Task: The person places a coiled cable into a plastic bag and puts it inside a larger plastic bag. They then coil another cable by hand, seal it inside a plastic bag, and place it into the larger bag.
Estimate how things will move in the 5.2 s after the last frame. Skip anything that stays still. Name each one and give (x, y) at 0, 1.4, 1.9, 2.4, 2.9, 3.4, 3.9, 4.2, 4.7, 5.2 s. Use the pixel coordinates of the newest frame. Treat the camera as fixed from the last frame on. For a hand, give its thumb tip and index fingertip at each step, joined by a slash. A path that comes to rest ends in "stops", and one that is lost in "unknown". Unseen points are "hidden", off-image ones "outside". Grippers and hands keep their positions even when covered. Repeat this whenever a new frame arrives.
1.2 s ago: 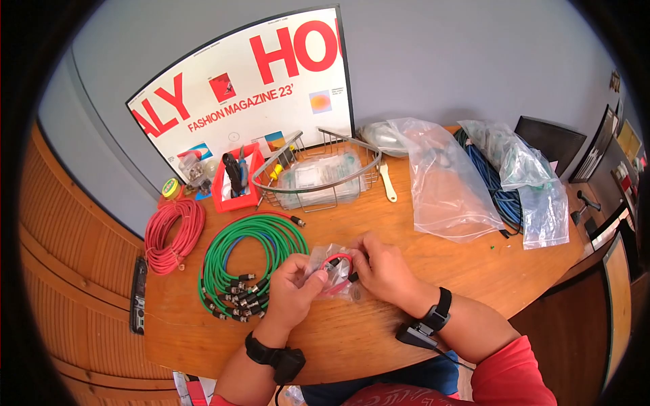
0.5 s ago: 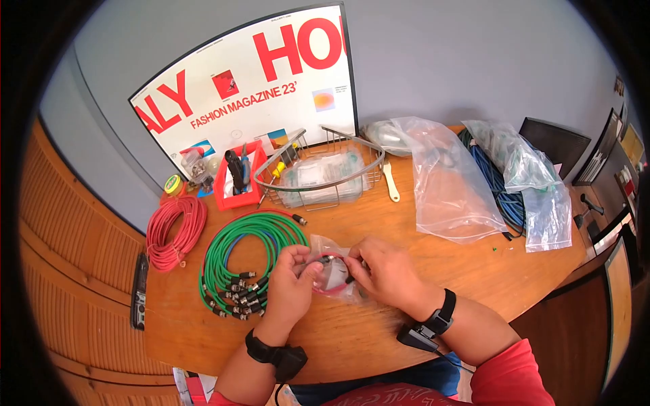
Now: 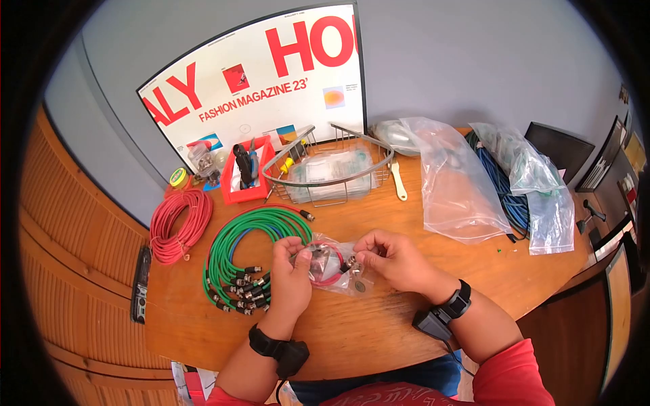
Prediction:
small clear plastic bag with coiled red cable: (333, 265) (341, 253) (353, 272) (352, 275) (349, 280) (344, 279) (345, 282) (345, 282) (347, 279) (347, 272)
left hand: (306, 251)/(300, 242) (326, 267)/(322, 237) (331, 265)/(329, 252) (336, 270)/(335, 257) (332, 270)/(331, 260) (333, 268)/(331, 256) (336, 277)/(331, 261) (342, 281)/(332, 258) (349, 296)/(340, 253) (352, 301)/(341, 251)
right hand: (358, 258)/(356, 254) (355, 260)/(350, 255) (356, 263)/(354, 268) (354, 269)/(357, 273) (354, 276)/(349, 276) (354, 272)/(342, 265) (354, 273)/(342, 267) (354, 275)/(343, 268) (355, 272)/(342, 261) (355, 267)/(345, 260)

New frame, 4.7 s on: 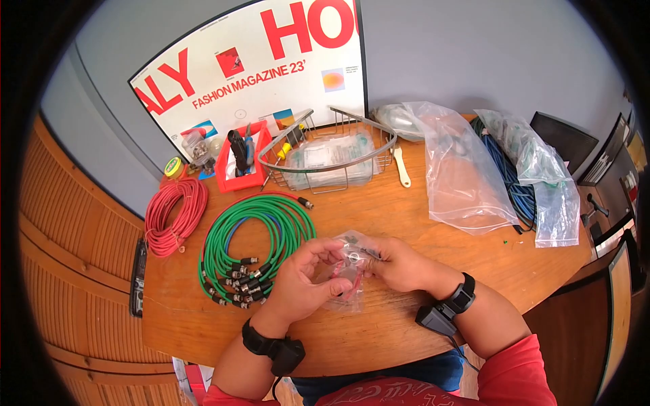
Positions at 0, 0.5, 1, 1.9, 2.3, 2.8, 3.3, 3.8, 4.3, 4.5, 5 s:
small clear plastic bag with coiled red cable: (348, 271) (348, 264) (346, 267) (354, 279) (357, 277) (358, 277) (346, 248) (345, 241) (352, 262) (375, 262) (488, 232)
left hand: (350, 290)/(341, 244) (354, 295)/(342, 241) (345, 276)/(331, 237) (323, 260)/(325, 259) (326, 259)/(333, 254) (328, 258)/(334, 254) (334, 257)/(327, 237) (338, 265)/(331, 243) (343, 265)/(339, 247) (340, 264)/(334, 246) (343, 267)/(339, 249)
right hand: (356, 264)/(343, 251) (356, 258)/(346, 250) (357, 252)/(355, 256) (356, 263)/(362, 268) (359, 257)/(366, 266) (359, 257)/(365, 264) (364, 238)/(353, 234) (363, 237)/(353, 233) (373, 255)/(376, 244) (400, 253)/(399, 247) (501, 240)/(495, 242)

